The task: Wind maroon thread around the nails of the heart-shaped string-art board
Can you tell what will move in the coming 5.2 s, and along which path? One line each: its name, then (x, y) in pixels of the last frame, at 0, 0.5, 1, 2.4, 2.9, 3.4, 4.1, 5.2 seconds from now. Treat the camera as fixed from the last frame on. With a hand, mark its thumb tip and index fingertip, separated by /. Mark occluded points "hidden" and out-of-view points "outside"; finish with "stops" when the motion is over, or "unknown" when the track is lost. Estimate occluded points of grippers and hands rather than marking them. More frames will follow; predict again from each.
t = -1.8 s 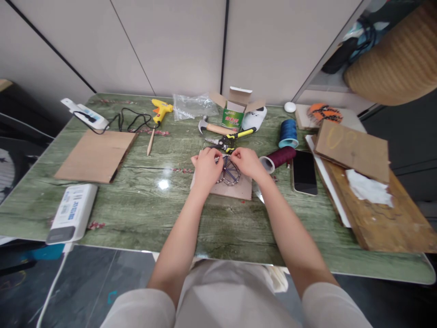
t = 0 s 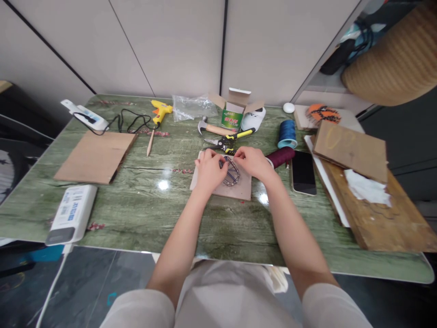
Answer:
left hand: (225, 164)/(225, 163) (220, 161)/(220, 156) (220, 161)/(220, 157) (219, 161)/(221, 158) (219, 160)/(220, 158) (216, 160)/(217, 158) (213, 159)/(214, 157) (218, 159)/(219, 158)

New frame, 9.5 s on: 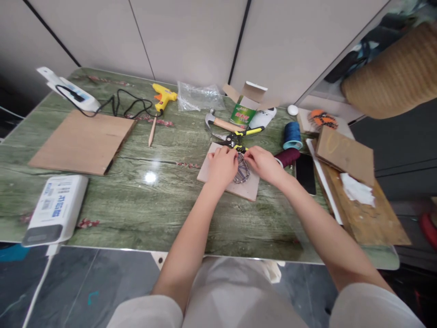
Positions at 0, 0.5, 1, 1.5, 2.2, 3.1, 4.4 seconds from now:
right hand: (246, 158)/(245, 159) (245, 158)/(245, 160) (244, 157)/(245, 160) (244, 161)/(243, 163) (253, 160)/(250, 159) (254, 159)/(250, 157) (254, 165)/(245, 160)

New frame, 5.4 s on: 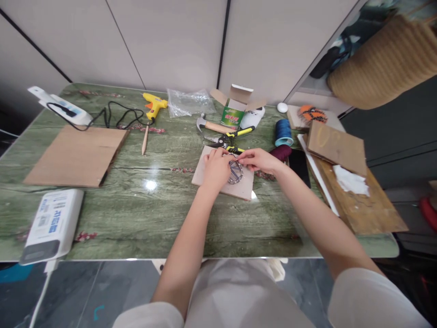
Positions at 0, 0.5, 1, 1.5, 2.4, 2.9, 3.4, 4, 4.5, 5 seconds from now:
left hand: (227, 162)/(236, 160) (230, 163)/(238, 161) (230, 163)/(238, 161) (228, 161)/(236, 160) (227, 161)/(234, 158) (226, 160)/(233, 157) (226, 159)/(232, 157) (223, 159)/(227, 156) stops
right hand: (239, 162)/(237, 161) (238, 164)/(238, 162) (238, 162)/(238, 163) (243, 162)/(242, 164) (238, 160)/(236, 161) (237, 160)/(235, 161) (241, 159)/(239, 160) (237, 154)/(237, 155) (247, 161)/(245, 161) (245, 161)/(238, 159)

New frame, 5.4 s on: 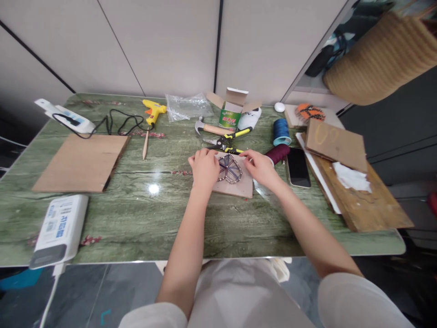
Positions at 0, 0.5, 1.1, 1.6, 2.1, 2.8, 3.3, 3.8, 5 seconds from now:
heart string-art board: (225, 174) (224, 174) (226, 173) (228, 180) (228, 183) (233, 183) (231, 180) (230, 177) (231, 172)
maroon thread strand: (239, 156) (218, 155) (221, 156) (223, 163) (226, 161) (232, 163) (226, 162) (219, 160) (224, 156)
left hand: (214, 158)/(218, 155) (212, 157)/(218, 153) (219, 159)/(223, 155) (223, 165)/(223, 162) (221, 168)/(229, 161) (232, 168)/(234, 162) (225, 164)/(227, 160) (217, 161)/(218, 161) (222, 159)/(224, 156)
right hand: (247, 162)/(239, 157) (242, 162)/(234, 157) (241, 168)/(233, 159) (240, 172)/(238, 169) (243, 184)/(242, 185) (241, 186)/(246, 180) (242, 179)/(243, 175) (248, 164)/(243, 160) (246, 165)/(242, 161)

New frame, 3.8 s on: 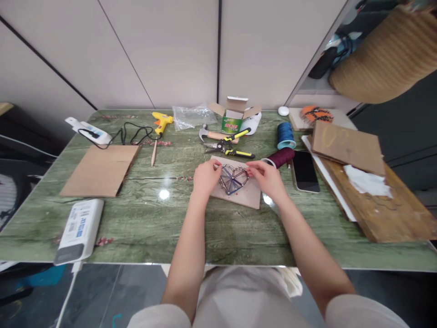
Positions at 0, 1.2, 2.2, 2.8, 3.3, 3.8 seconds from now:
right hand: (250, 169)/(245, 165) (248, 170)/(244, 166) (245, 176)/(236, 168) (239, 183)/(229, 178) (240, 182)/(231, 178) (244, 177)/(237, 174)

